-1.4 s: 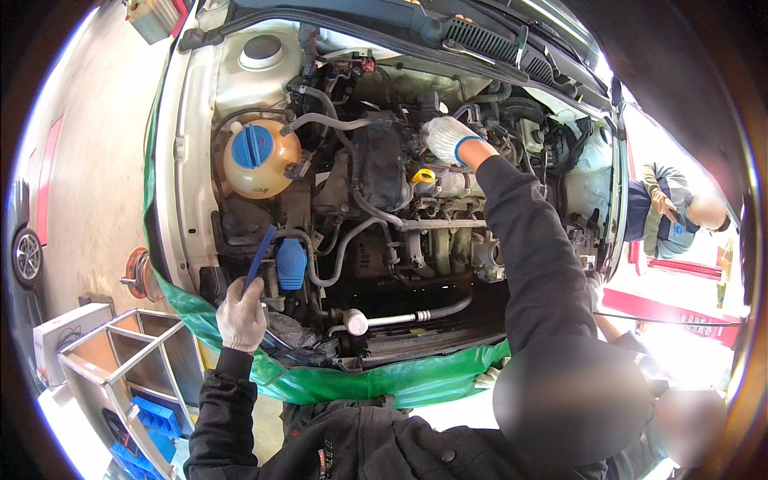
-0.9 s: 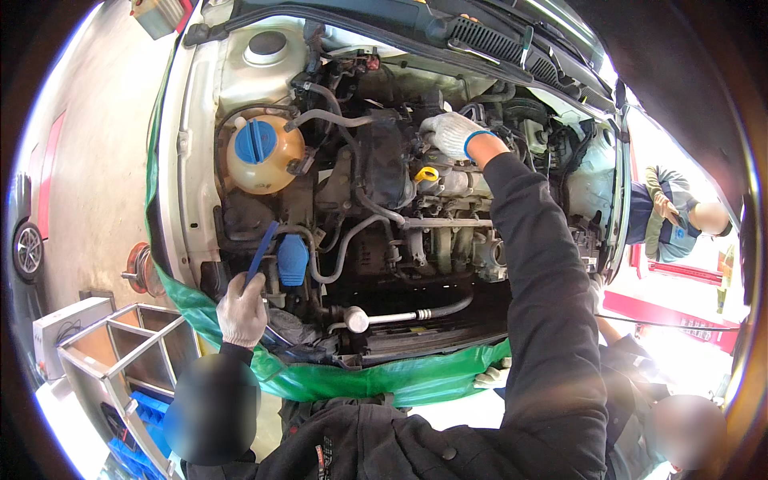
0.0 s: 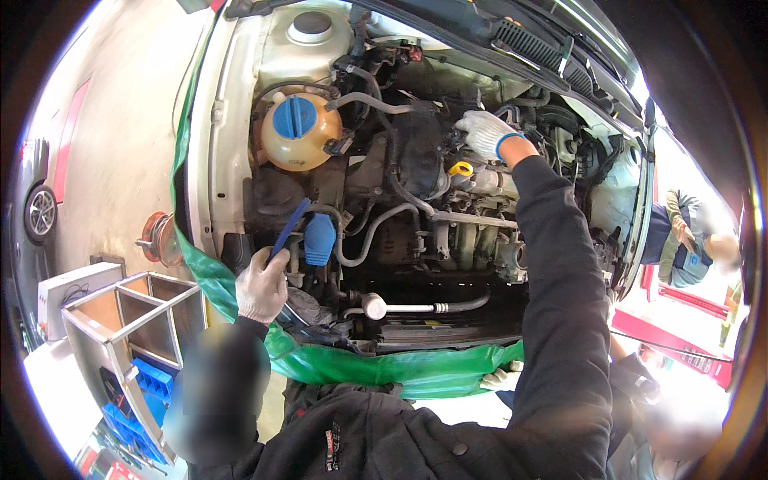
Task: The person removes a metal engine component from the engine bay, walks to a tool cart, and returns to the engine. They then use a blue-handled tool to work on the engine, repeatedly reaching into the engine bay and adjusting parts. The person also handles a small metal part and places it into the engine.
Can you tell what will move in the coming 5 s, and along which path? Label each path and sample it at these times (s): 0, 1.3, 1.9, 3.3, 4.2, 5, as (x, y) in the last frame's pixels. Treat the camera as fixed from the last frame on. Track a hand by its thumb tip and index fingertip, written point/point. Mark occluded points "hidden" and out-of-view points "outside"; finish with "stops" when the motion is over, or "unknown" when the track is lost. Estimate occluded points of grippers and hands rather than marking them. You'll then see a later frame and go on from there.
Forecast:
blue rubber hose: (288, 230) (288, 230) (288, 228) (529, 125) (495, 114) (483, 117)
metal socket extension bar: hidden hidden (483, 124) (445, 28) stops
left hand: (280, 272)/(286, 252) (280, 271)/(286, 251) (281, 270)/(286, 252) (273, 169)/(259, 145) (259, 143)/(243, 114) (260, 143)/(243, 112)
right hand: (471, 138)/(463, 131) (473, 136)/(466, 131) (511, 109)/(507, 102) (478, 132)/(475, 127) (464, 135)/(462, 132) (466, 135)/(474, 131)

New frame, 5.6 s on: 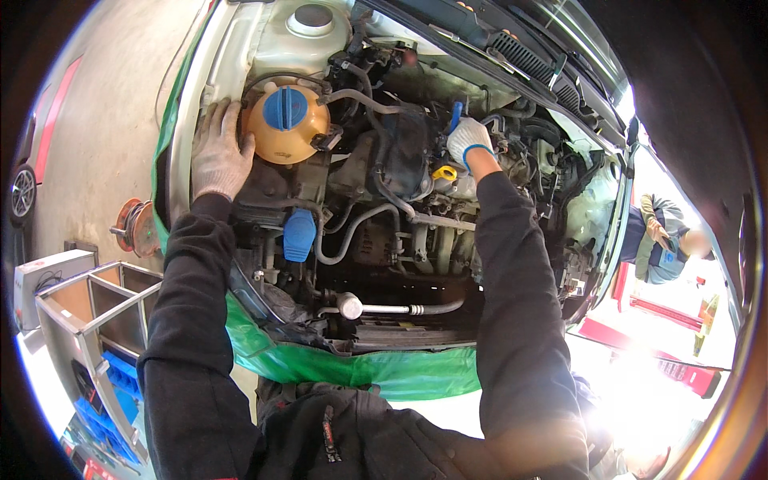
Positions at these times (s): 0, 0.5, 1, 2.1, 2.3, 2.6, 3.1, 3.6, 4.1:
blue rubber hose: (455, 120) (464, 120) (458, 135) (463, 140) (465, 143) (464, 144) (461, 143) (462, 138) (465, 144)
right hand: (452, 134)/(455, 134) (447, 129)/(458, 133) (463, 126)/(471, 126) (469, 126)/(476, 121) (470, 128)/(481, 122) (475, 137)/(480, 128) (469, 127)/(478, 125) (475, 132)/(478, 125) (474, 138)/(480, 131)

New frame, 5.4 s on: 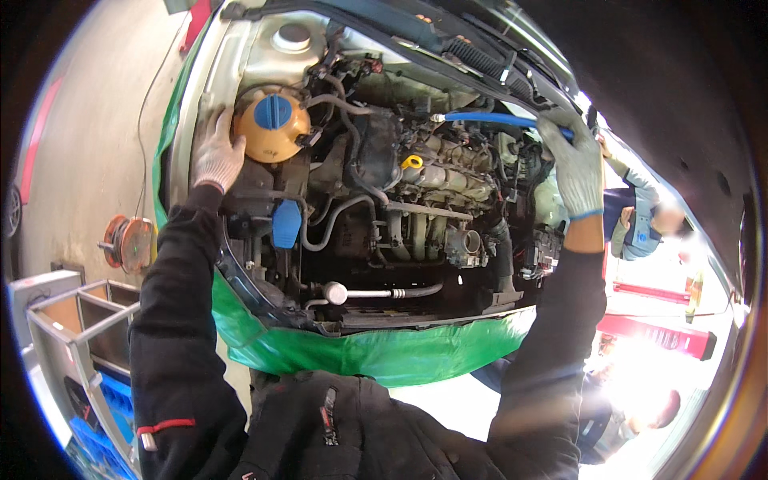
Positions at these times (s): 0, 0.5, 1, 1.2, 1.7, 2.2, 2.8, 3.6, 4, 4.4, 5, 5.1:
blue rubber hose: (504, 119) (487, 304) (528, 300) (527, 156) (479, 68) (496, 55) (552, 198) (292, 450) (157, 465) (101, 415) (69, 349) (72, 346)
metal socket extension bar: (410, 47) (410, 47) (410, 47) (410, 47) (427, 61) (434, 54) (268, 257) (220, 465) (178, 476) (146, 468) (84, 363) (87, 357)
spark plug: (430, 118) (426, 213) (418, 304) hidden hidden hidden hidden hidden hidden hidden hidden hidden
ratchet wrench and pliers bunch: hidden (466, 66) (466, 66) (466, 66) (466, 66) (466, 66) (501, 172) (228, 470) outside (99, 438) (68, 378) (70, 376)
left hand: (245, 131)/(233, 100) (413, 311)/(416, 298) (401, 289)/(394, 283) (411, 170)/(400, 165) (421, 54)/(412, 47) (423, 45)/(417, 36) (288, 271)/(286, 267) (225, 478)/(233, 469) outside/(178, 477) (142, 472)/(145, 465) (89, 365)/(92, 362) (91, 359)/(95, 357)
right hand: (542, 121)/(542, 121) (554, 316)/(536, 308) (513, 280)/(495, 282) (514, 174)/(510, 165) (486, 88)/(484, 82) (498, 85)/(503, 74) (520, 204)/(528, 187) (268, 457)/(249, 442) (170, 476)/(155, 461) (107, 427)/(102, 418) (73, 362)/(74, 360) (75, 359)/(77, 357)

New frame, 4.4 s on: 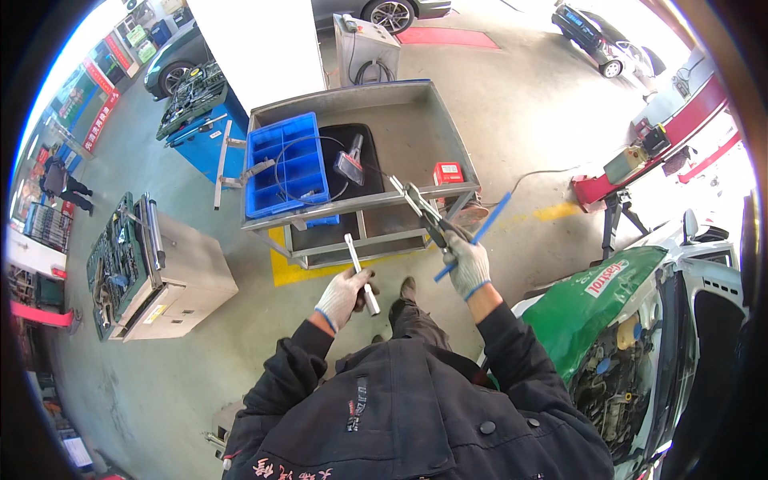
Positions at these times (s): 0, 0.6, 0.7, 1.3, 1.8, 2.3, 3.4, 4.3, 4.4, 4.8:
blue rubber hose: (475, 238) (433, 160) (432, 163) (437, 155) hidden hidden hidden hidden hidden hidden
metal socket extension bar: (361, 274) (388, 165) (390, 170) (405, 172) hidden hidden hidden hidden hidden hidden
ratchet wrench and pliers bunch: (428, 212) (403, 148) (401, 151) (394, 148) (394, 148) hidden hidden hidden hidden hidden
thin metal rod with bent end: hidden hidden hidden hidden hidden hidden hidden (164, 454) (173, 462) outside
thin metal rod with hooked end: hidden hidden hidden hidden hidden hidden hidden (162, 455) (173, 463) outside
left hand: (366, 269)/(374, 276) (399, 177)/(397, 181) (401, 181)/(397, 184) (339, 178)/(336, 175) (320, 190)/(319, 189) (206, 378)/(204, 375) (224, 434)/(220, 440) (196, 451)/(197, 457) (202, 458)/(204, 461) outside
right hand: (449, 235)/(445, 226) (415, 159)/(414, 161) (415, 163)/(414, 165) (427, 164)/(428, 165) (400, 128)/(404, 120) (183, 300)/(178, 300) (210, 437)/(210, 437) (119, 442)/(121, 448) (127, 455)/(134, 465) outside

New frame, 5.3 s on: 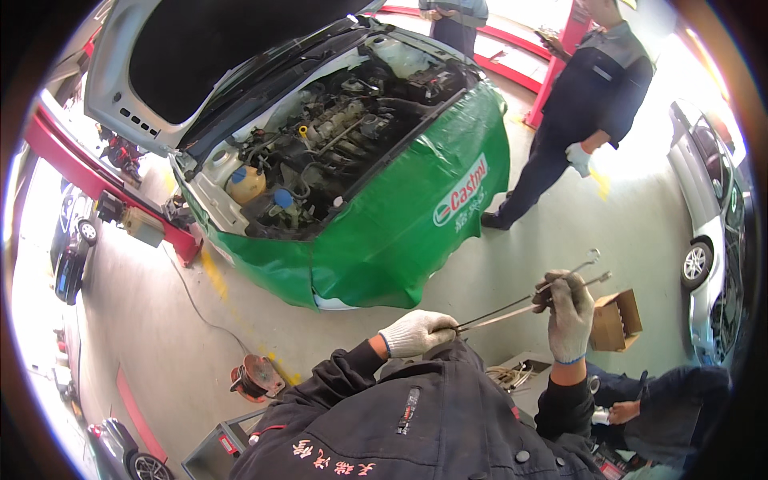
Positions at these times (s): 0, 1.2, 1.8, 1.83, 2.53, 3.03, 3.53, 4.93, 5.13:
thin metal rod with bent end: (534, 306) (264, 104) (269, 113) (269, 114) (275, 120) (272, 119) (276, 123) (280, 125) (291, 122)
thin metal rod with hooked end: (530, 295) (330, 47) (301, 89) (301, 92) (300, 98) (302, 100) (308, 96) stops
left hand: (453, 334)/(458, 330) (267, 95)/(266, 95) (280, 112)/(281, 109) (281, 112)/(282, 110) (286, 120)/(287, 118) (283, 118)/(284, 117) (288, 123)/(289, 121) (291, 124)/(292, 127) (300, 125)/(299, 129)
right hand: (556, 282)/(548, 276) (333, 49)/(333, 55) (302, 106)/(307, 108) (303, 111)/(307, 112) (309, 117)/(304, 117) (311, 118)/(305, 119) (318, 114)/(320, 113) (407, 144)/(402, 138) (411, 143)/(405, 139)

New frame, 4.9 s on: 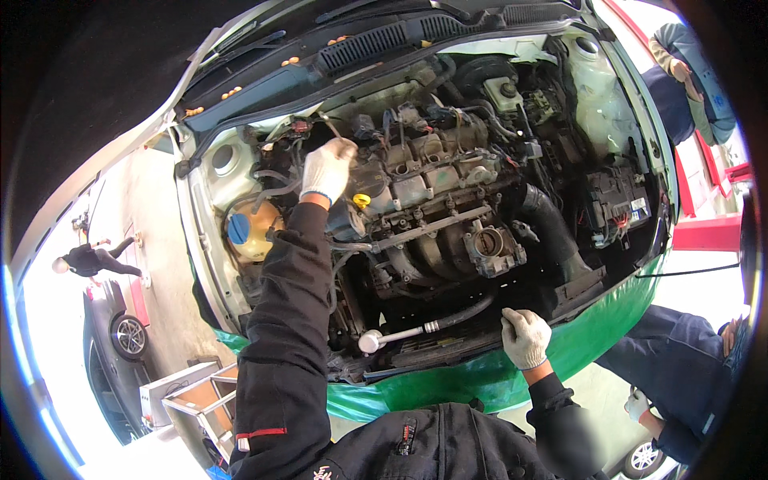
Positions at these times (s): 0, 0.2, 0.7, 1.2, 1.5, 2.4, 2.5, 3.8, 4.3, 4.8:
thin metal rod with bent end: (336, 134) (360, 134) (360, 149) (355, 149) (352, 145) (352, 145) (352, 145) hidden hidden hidden
left hand: (353, 149)/(356, 149) (370, 158)/(368, 157) (367, 162)/(364, 167) (361, 163)/(357, 160) (330, 136)/(327, 127) (352, 107)/(364, 103) (337, 105)/(347, 98) (399, 471)/(401, 469) (390, 479)/(392, 476) outside
right hand: (506, 320)/(508, 313) (512, 320)/(511, 309) (511, 318)/(511, 309) (509, 319)/(508, 311) (507, 320)/(507, 312) (504, 320)/(505, 314) (503, 320)/(506, 314) (511, 298)/(513, 285) (438, 441)/(445, 431) (329, 428)/(336, 420)

